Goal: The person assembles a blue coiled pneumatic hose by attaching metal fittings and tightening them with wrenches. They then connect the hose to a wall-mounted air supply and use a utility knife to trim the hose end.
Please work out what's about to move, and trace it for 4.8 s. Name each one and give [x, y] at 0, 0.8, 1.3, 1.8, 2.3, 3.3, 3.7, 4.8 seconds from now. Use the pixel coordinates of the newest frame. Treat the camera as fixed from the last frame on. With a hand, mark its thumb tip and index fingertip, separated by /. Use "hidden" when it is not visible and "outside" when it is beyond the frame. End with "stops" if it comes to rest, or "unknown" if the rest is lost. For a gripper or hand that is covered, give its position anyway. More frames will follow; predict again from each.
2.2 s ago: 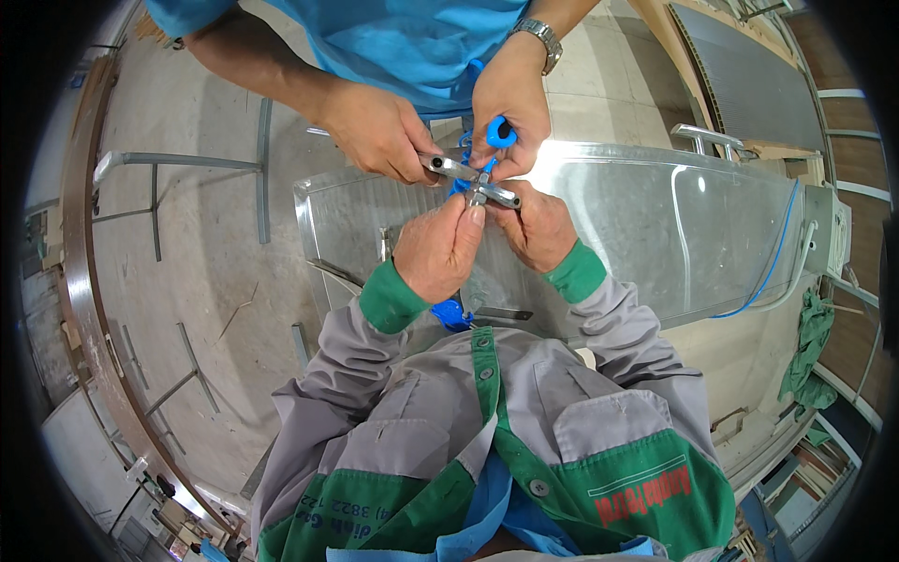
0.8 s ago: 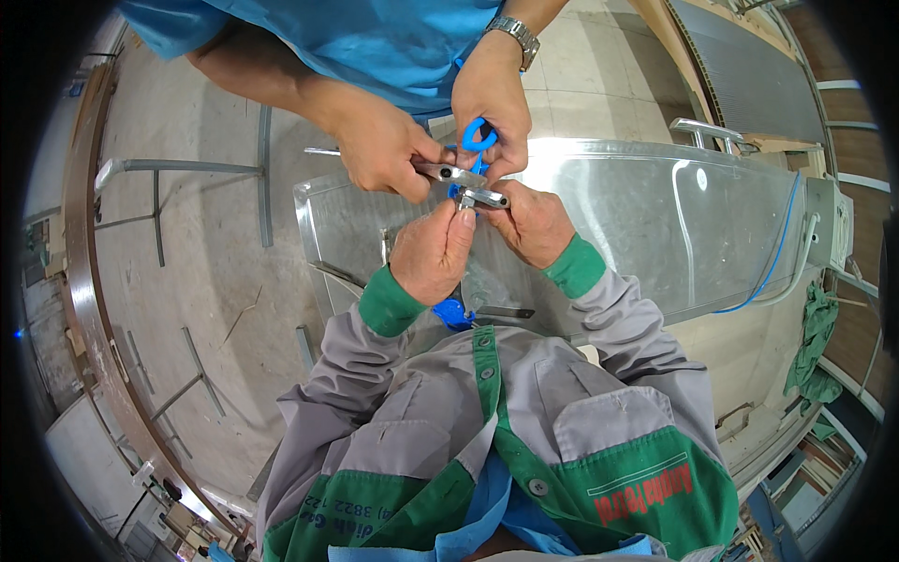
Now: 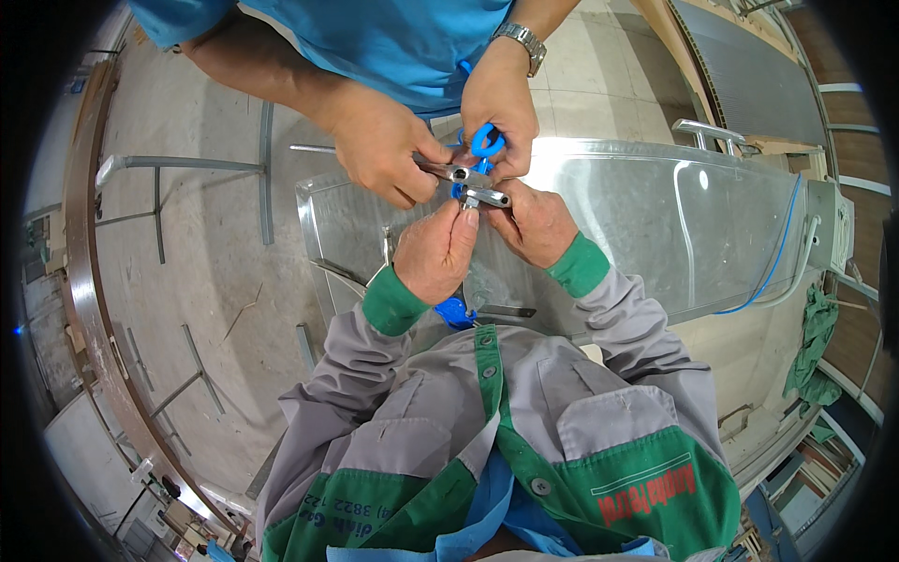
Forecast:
small adjustable wrench: [494, 200] [496, 194] [487, 191] [500, 195] [530, 187] [538, 198] [546, 199] [531, 207]
metal hose coupler fitting: [471, 202] [472, 198] [462, 196] [480, 197] [505, 184] [496, 191] [493, 189] [474, 193]
blue coiled pneumatic hose: [480, 145] [478, 140] [474, 141] [470, 141] [472, 170] [455, 117] [459, 74] [470, 66]
left hand: [475, 214]/[463, 226] [476, 211]/[464, 221] [466, 207]/[456, 217] [483, 207]/[474, 219] [506, 196]/[498, 204] [491, 201]/[489, 214] [493, 203]/[491, 215] [472, 207]/[471, 218]
right hand: [486, 211]/[500, 197] [484, 208]/[499, 189] [479, 202]/[497, 183] [499, 205]/[517, 192] [531, 210]/[536, 195] [532, 211]/[546, 214] [560, 212]/[563, 222] [545, 225]/[552, 239]

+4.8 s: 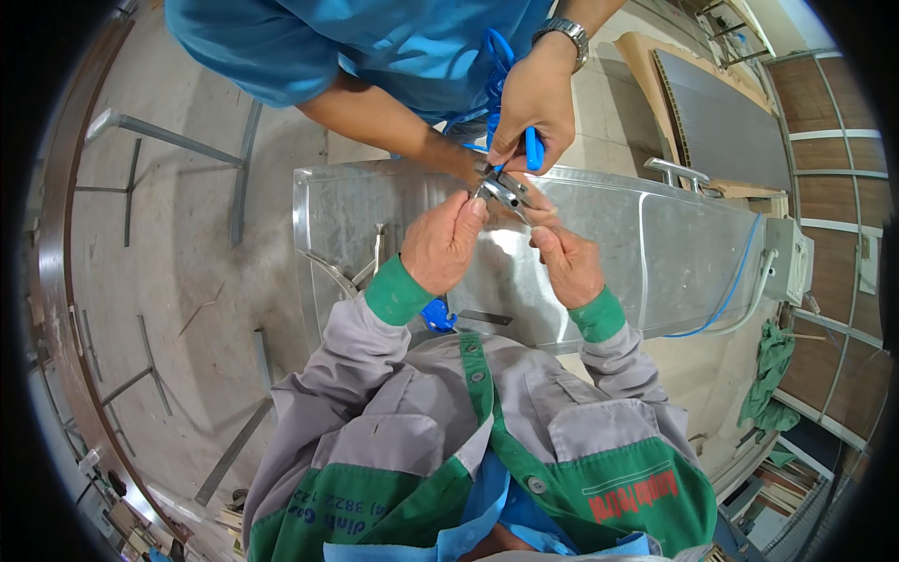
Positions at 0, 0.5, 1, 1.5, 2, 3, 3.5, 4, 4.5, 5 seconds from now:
metal hose coupler fitting: [482, 194] [486, 200] [499, 188] [501, 183] [494, 183] [495, 190] [500, 192] [494, 198] stops
blue coiled pneumatic hose: [497, 84] [499, 98] [500, 112] [503, 76] [497, 98] [460, 161] [506, 89] [482, 103] [485, 139] [455, 153]
left hand: [481, 204]/[473, 218] [485, 211]/[486, 228] [497, 199]/[495, 216] [499, 188]/[494, 206] [490, 189]/[490, 213] [492, 202]/[491, 224] [495, 200]/[495, 224] [486, 205]/[505, 228] [490, 210]/[492, 234] [483, 208]/[486, 231]

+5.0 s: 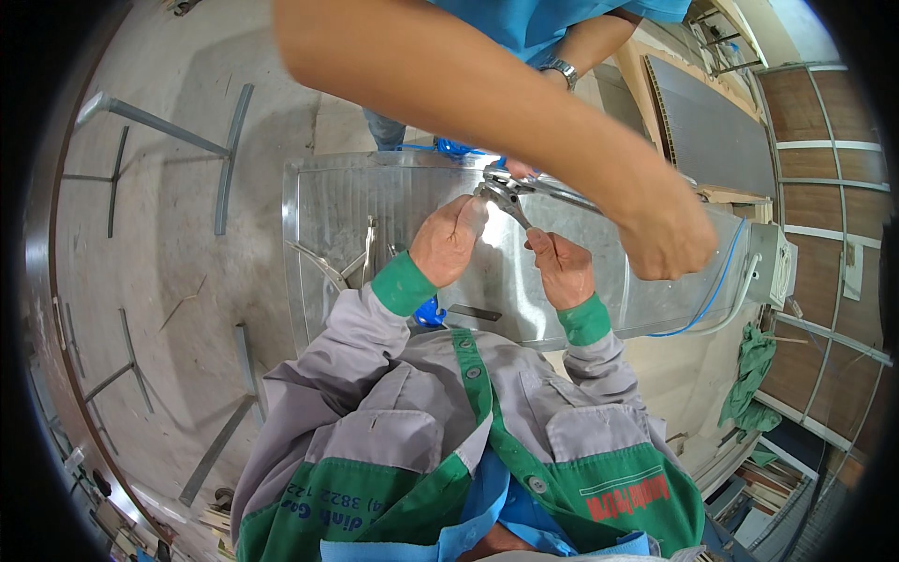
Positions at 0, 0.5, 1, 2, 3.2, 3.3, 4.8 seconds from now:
small adjustable wrench: [521, 218] [525, 227] [531, 228] [528, 232] [516, 258] [515, 261] [493, 256]
metal hose coupler fitting: [485, 192] [485, 201] [491, 201] [484, 207] [484, 226] [484, 227] [472, 235]
blue coiled pneumatic hose: [452, 146] [485, 97] [487, 127] [486, 99] [451, 147] [452, 146] [492, 129]
left hand: [479, 202]/[480, 226] [480, 205]/[487, 237] [485, 207]/[485, 238] [480, 209]/[487, 240] [478, 229]/[479, 256] [477, 230]/[479, 257] [474, 243]/[471, 257]
right hand: [533, 234]/[535, 251] [533, 242]/[533, 252] [540, 244]/[539, 253] [536, 247]/[537, 256] [526, 267]/[534, 285] [526, 270]/[534, 289] [502, 245]/[492, 243]

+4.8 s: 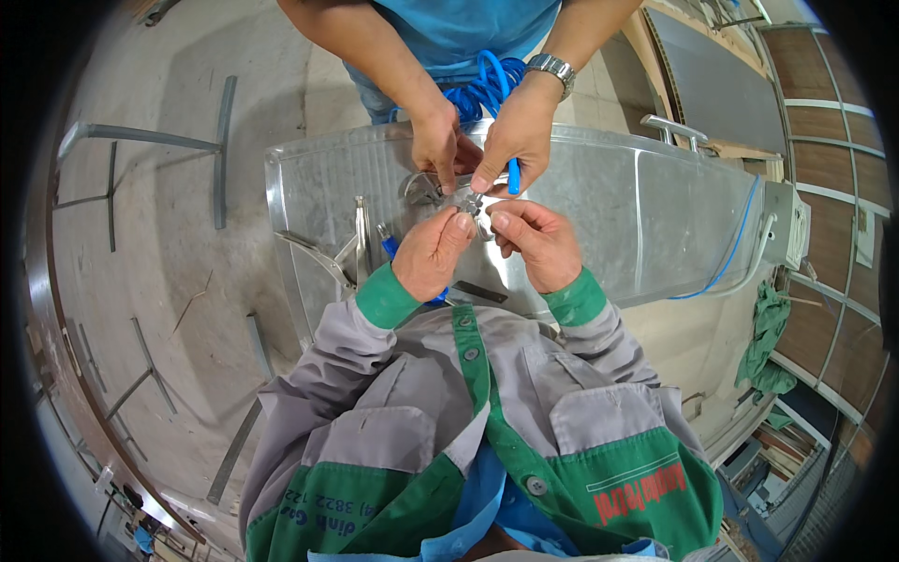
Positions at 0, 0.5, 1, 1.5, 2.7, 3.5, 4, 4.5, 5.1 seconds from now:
small adjustable wrench: [492, 228] [492, 226] [495, 232] [528, 249] stops
metal hose coupler fitting: [469, 205] [473, 202] [473, 197] [482, 208] hidden [521, 244] [521, 244] hidden hidden
blue coiled pneumatic hose: [482, 90] [478, 85] [479, 78] [466, 83] [420, 126] stops
long blue air supply hose: [729, 257] [729, 257] [729, 257] [729, 257] [729, 257] [729, 257] [729, 257] [729, 257] [678, 292]
left hand: [467, 217]/[467, 231] [461, 218]/[466, 243] [461, 219]/[458, 231] [468, 242]/[470, 238] [323, 297]/[318, 287] [318, 391]/[304, 376] [434, 382]/[421, 371] [403, 384]/[396, 377] [497, 356]/[487, 348]
right hand: [499, 217]/[488, 214] [507, 214]/[493, 222] [510, 216]/[495, 225] [478, 237]/[463, 218] [486, 292]/[497, 282] [459, 303]/[470, 289] [479, 296]/[487, 287] [568, 285]/[563, 282] [678, 285]/[672, 283]

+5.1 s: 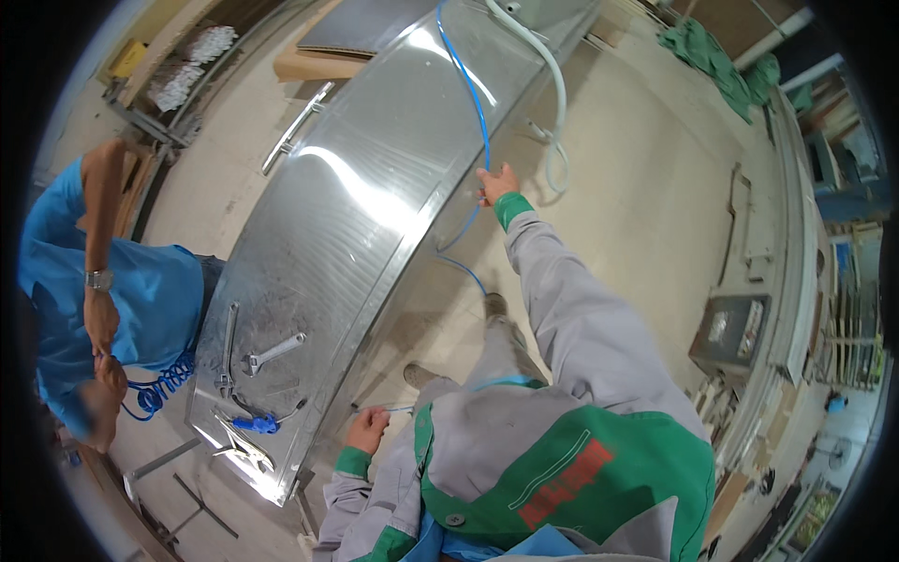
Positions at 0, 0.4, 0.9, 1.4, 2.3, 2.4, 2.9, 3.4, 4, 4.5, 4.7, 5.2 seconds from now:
long blue air supply hose: [486, 176] [530, 153] [558, 95] [528, 4] [515, 39] [505, 41] [496, 50] [506, 45] [521, 55] [516, 60] [507, 64] [507, 64]
left hand: [386, 414]/[383, 412] [544, 190]/[517, 142] [570, 134]/[549, 102] [535, 31]/[543, 46] [525, 26]/[520, 43] [517, 22]/[513, 40] [503, 28]/[499, 42] [504, 19]/[498, 31] [517, 25]/[513, 34] [524, 25]/[514, 23] [509, 18]/[493, 4] [493, 202]/[470, 213]
right hand: [484, 170]/[488, 173] [526, 157]/[523, 158] [568, 102]/[558, 105] outside [527, 10]/[519, 23] [523, 12]/[514, 22] [518, 31]/[514, 37] [537, 50]/[536, 55] [554, 10]/[567, 6] [547, 11]/outside [545, 10]/outside [530, 45]/[530, 60]

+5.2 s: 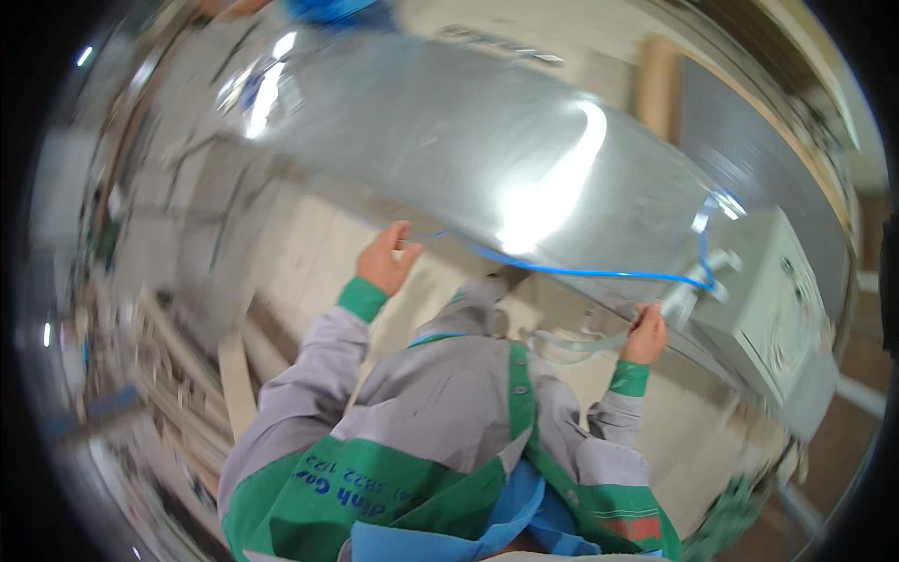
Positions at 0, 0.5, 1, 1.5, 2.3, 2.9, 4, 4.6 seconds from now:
blue coiled pneumatic hose: [274, 21] [274, 21] [274, 21] [274, 21] [274, 21] [274, 21] [337, 15] [304, 23]
green utility knife: hidden hidden hidden hidden hidden hidden [295, 213] [251, 64]
left hand: [418, 253]/[407, 230] [400, 409]/[393, 413] [314, 358]/[315, 358] [298, 332]/[300, 334] [244, 210]/[248, 212] [225, 187]/[234, 184] [284, 7]/outside [257, 42]/[265, 49]
right hand: [658, 302]/[641, 304] [536, 276]/[542, 291] [304, 255]/[320, 255] [283, 134]/[294, 143] [281, 124]/[287, 119] [283, 174]/[292, 178] [287, 217]/[301, 223] [239, 76]/[247, 80]

